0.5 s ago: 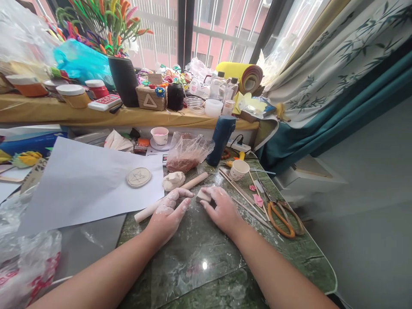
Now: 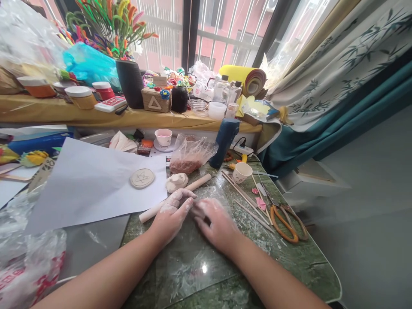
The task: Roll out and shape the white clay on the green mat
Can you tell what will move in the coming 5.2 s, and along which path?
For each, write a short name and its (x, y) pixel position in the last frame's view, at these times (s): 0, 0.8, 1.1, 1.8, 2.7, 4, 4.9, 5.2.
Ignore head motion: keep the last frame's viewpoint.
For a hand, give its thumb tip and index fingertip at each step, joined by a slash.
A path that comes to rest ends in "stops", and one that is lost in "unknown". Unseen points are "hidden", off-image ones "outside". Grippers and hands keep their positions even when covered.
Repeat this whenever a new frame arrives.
block of white clay: (199, 211) (219, 199) (221, 202) (205, 210) (201, 210) (201, 213) (202, 207) (211, 203)
left hand: (191, 199)/(194, 199) (192, 200)/(194, 199) (191, 200)/(194, 199) (191, 201)/(193, 200) (200, 216)/(203, 202) (195, 208)/(197, 201) (192, 201)/(194, 196) (191, 200)/(193, 196)
right hand: (200, 219)/(192, 207) (220, 209)/(225, 193) (221, 212)/(220, 196) (204, 217)/(204, 200) (205, 220)/(209, 196) (205, 222)/(207, 200) (202, 220)/(203, 197) (211, 213)/(211, 198)

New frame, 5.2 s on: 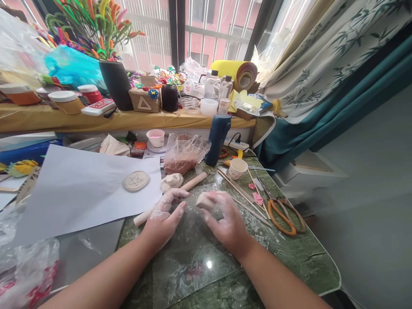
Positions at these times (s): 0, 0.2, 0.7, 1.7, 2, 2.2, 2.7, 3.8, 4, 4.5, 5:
block of white clay: (205, 202) (198, 208) (216, 203) (200, 208) (213, 198) (199, 208) (246, 179) (234, 193) (198, 221) stops
left hand: (185, 201)/(188, 196) (186, 201)/(187, 197) (184, 202)/(187, 197) (185, 201)/(188, 198) (185, 201)/(188, 198) (185, 202)/(188, 199) (184, 201)/(187, 198) (184, 200)/(187, 199) (183, 200)/(186, 198) (217, 198)/(219, 193) (221, 196)/(222, 195)
right hand: (205, 212)/(205, 197) (199, 218)/(200, 194) (213, 214)/(210, 196) (201, 218)/(201, 196) (210, 210)/(211, 194) (201, 218)/(203, 197) (233, 197)/(241, 180) (216, 203)/(221, 185) (201, 230)/(201, 209) (231, 201)/(226, 197) (242, 193)/(232, 192)

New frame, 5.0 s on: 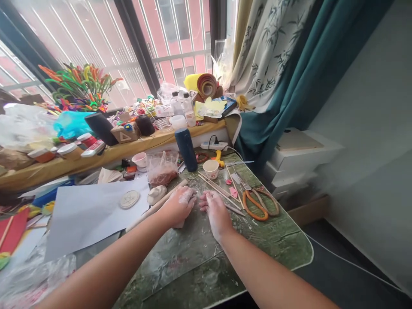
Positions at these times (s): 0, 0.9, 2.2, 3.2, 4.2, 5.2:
left hand: (195, 199)/(199, 198) (197, 197)/(200, 196) (195, 190)/(197, 191) (197, 197)/(193, 200) (196, 191)/(194, 197) (190, 186)/(190, 191)

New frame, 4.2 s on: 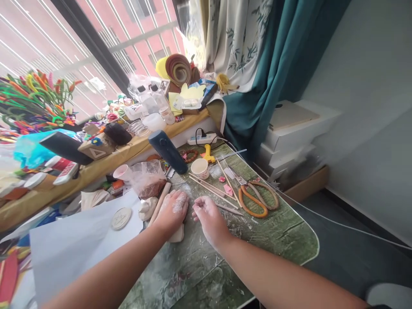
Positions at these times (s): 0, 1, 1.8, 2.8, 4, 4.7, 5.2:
block of white clay: (177, 233) (179, 235) (178, 238) (172, 238) (176, 235) (178, 228) (179, 223)
left hand: (188, 199)/(187, 205) (180, 196)/(182, 200) (185, 204)/(188, 208) (169, 249)/(181, 225) (183, 246)/(181, 223) (186, 231)/(178, 219) (184, 217)/(181, 213)
right hand: (195, 206)/(196, 204) (195, 205)/(196, 203) (195, 207)/(196, 204) (191, 228)/(184, 220) (193, 227)/(184, 209) stops

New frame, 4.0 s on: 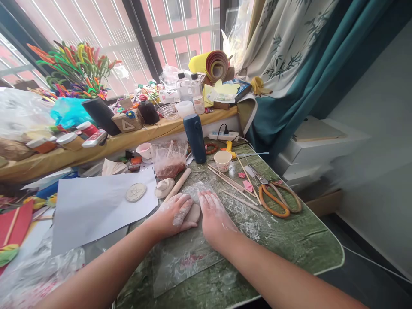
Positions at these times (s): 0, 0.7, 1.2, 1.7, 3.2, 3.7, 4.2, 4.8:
block of white clay: (192, 214) (194, 207) (196, 203) hidden (176, 202) (161, 201) (151, 199) (158, 206)
left hand: (197, 226)/(196, 205) (200, 214)/(193, 202) (199, 201)/(196, 196) (197, 195)/(197, 193) (180, 199)/(183, 192) (158, 196)/(165, 186) (149, 193)/(155, 183) (152, 196)/(161, 190)
right hand: (207, 212)/(199, 194) (206, 212)/(199, 194) (207, 213)/(200, 193) (207, 213)/(201, 193) (213, 206)/(211, 188) (216, 163)/(221, 166) (212, 162)/(220, 167) (184, 246)/(178, 228)

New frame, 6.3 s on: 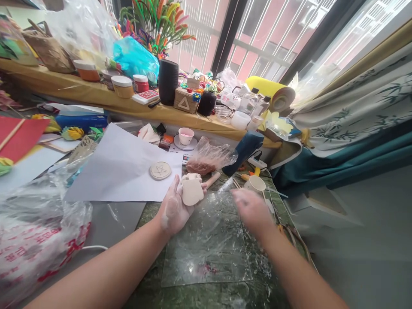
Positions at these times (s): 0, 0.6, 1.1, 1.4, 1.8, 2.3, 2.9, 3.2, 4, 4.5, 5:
block of white clay: (192, 191) (193, 194) (217, 212) (227, 208) (251, 199) (215, 216) (221, 213) (256, 198) (221, 206) (204, 215) (198, 216)
left hand: (179, 176)/(199, 177) (183, 176)/(201, 178) (209, 193)/(229, 197) (223, 219)/(221, 197) (206, 191)/(204, 187) (203, 190)/(200, 187) (202, 189)/(199, 188) (201, 188)/(199, 186) (197, 186)/(195, 185) (195, 186)/(194, 185) (180, 177)/(185, 183)
right hand: (232, 197)/(227, 193) (207, 261)/(195, 239) (214, 236)/(219, 202) (235, 205)/(224, 197) (257, 195)/(252, 187) (226, 230)/(225, 212) (216, 213)/(218, 200) (242, 209)/(247, 190) (226, 200)/(220, 193) (203, 224)/(209, 207) (204, 180)/(208, 209)

